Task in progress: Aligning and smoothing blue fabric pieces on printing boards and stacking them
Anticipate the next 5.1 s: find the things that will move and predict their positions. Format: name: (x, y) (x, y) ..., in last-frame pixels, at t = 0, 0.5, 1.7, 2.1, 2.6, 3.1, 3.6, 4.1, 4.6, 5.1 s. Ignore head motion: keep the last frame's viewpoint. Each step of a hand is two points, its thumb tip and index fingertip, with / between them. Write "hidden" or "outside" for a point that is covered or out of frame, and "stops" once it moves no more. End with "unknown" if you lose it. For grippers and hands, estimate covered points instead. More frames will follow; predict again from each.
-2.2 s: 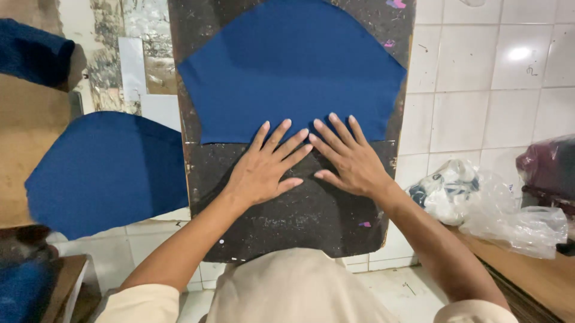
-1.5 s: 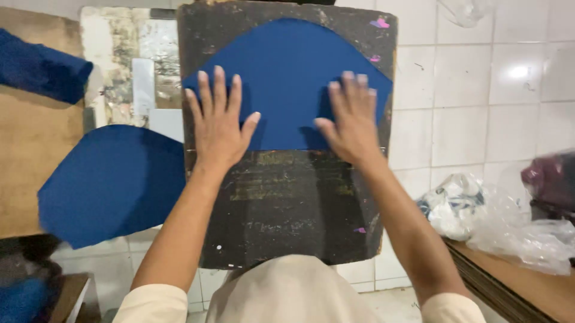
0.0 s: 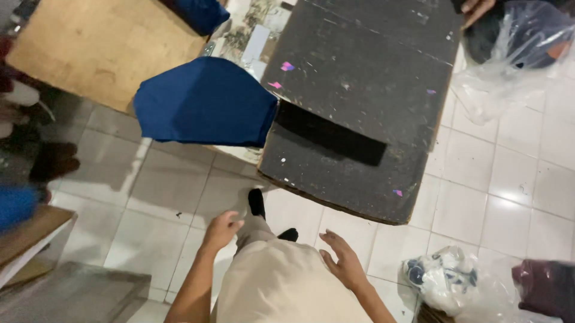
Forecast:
blue fabric sleeve piece: (205, 103) (205, 103) (205, 103) (207, 100) (205, 100) (209, 13) (338, 191) (431, 138) (394, 60) (392, 28)
left hand: (240, 220)/(235, 212) (240, 144)/(240, 144) (245, 134)/(241, 132) (245, 135)/(245, 133) (223, 97)/(225, 101) (254, 47)/(240, 52) (352, 176)/(347, 155) (306, 122)/(307, 120) outside (336, 12)/(335, 17)
right hand: (322, 250)/(322, 236) (352, 256)/(353, 258) (307, 223)/(313, 227) (315, 229)/(322, 234) (331, 235)/(334, 237) (445, 203)/(448, 202) (386, 170)/(379, 163) (572, 127)/(565, 133) (500, 63)/(494, 65) (463, 66)/(462, 69)

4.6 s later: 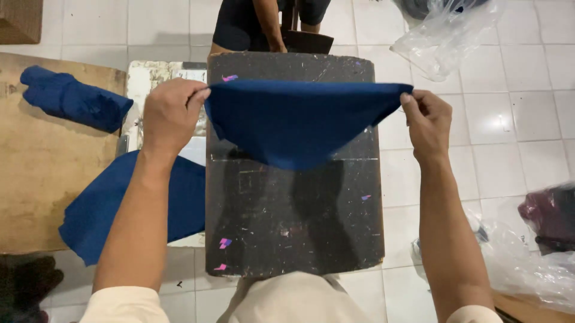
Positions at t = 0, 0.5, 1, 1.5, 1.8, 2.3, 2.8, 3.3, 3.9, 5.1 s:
blue fabric sleeve piece: (301, 118) (292, 74) (291, 100) (294, 102) (290, 99) (290, 102) (291, 106) (291, 112) (294, 111) (293, 118)
left hand: (208, 89)/(203, 90) (216, 99)/(219, 103) (220, 99)/(204, 88) (209, 90)/(204, 93) (228, 122)/(220, 111) (225, 138)/(225, 137) (226, 141)/(227, 140) (225, 146)/(227, 145) (225, 146)/(226, 145) (275, 105)/(249, 83)
right hand: (408, 96)/(404, 98) (376, 98)/(377, 99) (367, 102)/(381, 86) (378, 100)/(381, 99) (361, 136)/(367, 136) (362, 139)/(366, 137) (364, 145)/(366, 143) (364, 154)/(367, 151) (363, 153)/(367, 150) (309, 128)/(308, 99)

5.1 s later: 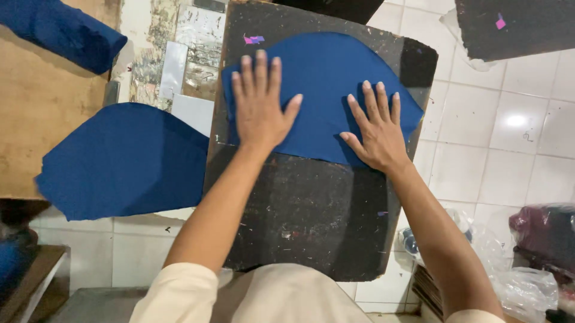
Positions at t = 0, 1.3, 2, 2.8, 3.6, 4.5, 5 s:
left hand: (306, 96)/(278, 59) (253, 198)/(243, 166) (221, 295)/(216, 283) (176, 212)/(181, 208) (89, 169)/(95, 172) unknown
right hand: (340, 133)/(347, 96) (268, 229)/(271, 191) outside/(284, 320) (285, 275)/(288, 266) (286, 295)/(291, 288) (320, 281)/(323, 274) (324, 280)/(326, 271)

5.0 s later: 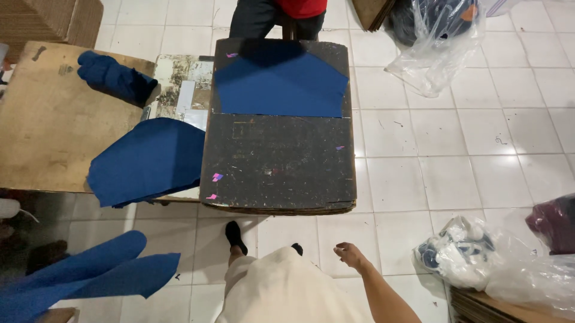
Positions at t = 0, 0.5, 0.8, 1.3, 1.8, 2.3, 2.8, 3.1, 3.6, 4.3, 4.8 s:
blue fabric sleeve piece: hidden (110, 273) (187, 278) (176, 266) (176, 215) (219, 147) (278, 53) (283, 8) (280, 64) stops
right hand: (333, 247)/(336, 246) (308, 254)/(304, 247) (224, 279)/(215, 227) (237, 244)/(230, 236) (253, 187)/(248, 184) (325, 146)/(314, 138) (359, 45)/(360, 47) (365, 26)/(364, 27) (339, 85)/(347, 80) (350, 82)/(355, 85) (341, 97)/(346, 96)

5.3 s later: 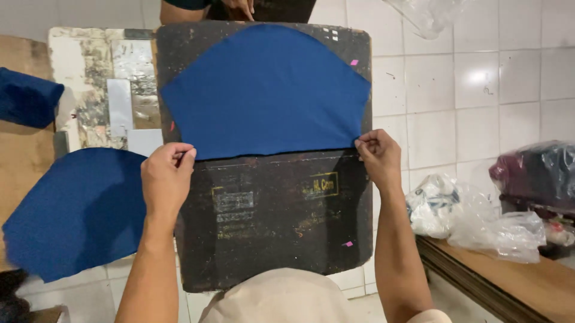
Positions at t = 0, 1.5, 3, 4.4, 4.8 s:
left hand: (190, 154)/(190, 150) (190, 160)/(188, 159) (210, 115)/(166, 90) outside (186, 310)/(186, 305)
right hand: (358, 143)/(361, 139) (357, 150)/(361, 147) (219, 106)/(218, 61) (387, 232)/(395, 223) (337, 276)/(331, 271)

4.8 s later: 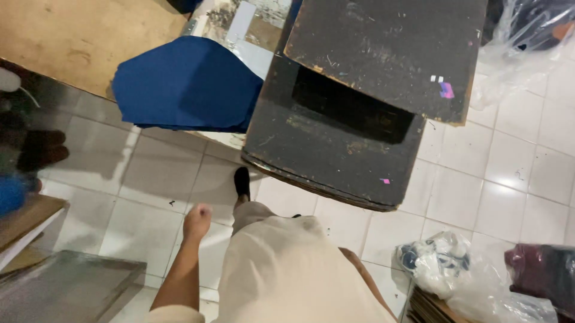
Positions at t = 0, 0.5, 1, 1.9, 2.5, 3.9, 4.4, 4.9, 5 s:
blue fabric sleeve piece: (187, 86) (187, 86) (190, 84) (336, 187) (397, 149) (374, 29) (368, 38) (374, 28) (376, 24)
left hand: (210, 210)/(209, 210) (233, 124)/(236, 113) (232, 111)/(234, 107) (373, 198)/(374, 187) (297, 137)/(307, 134) (323, 2)/outside outside (316, 18)/(315, 10) (314, 19)/(314, 16)
right hand: (348, 255)/(341, 253) (331, 210)/(336, 207) (324, 215)/(326, 219) (368, 231)/(355, 185) (525, 139)/(526, 124) (445, 55)/(463, 50) (453, 50)/(456, 53) (431, 83)/(433, 87) (437, 74)/(439, 78)

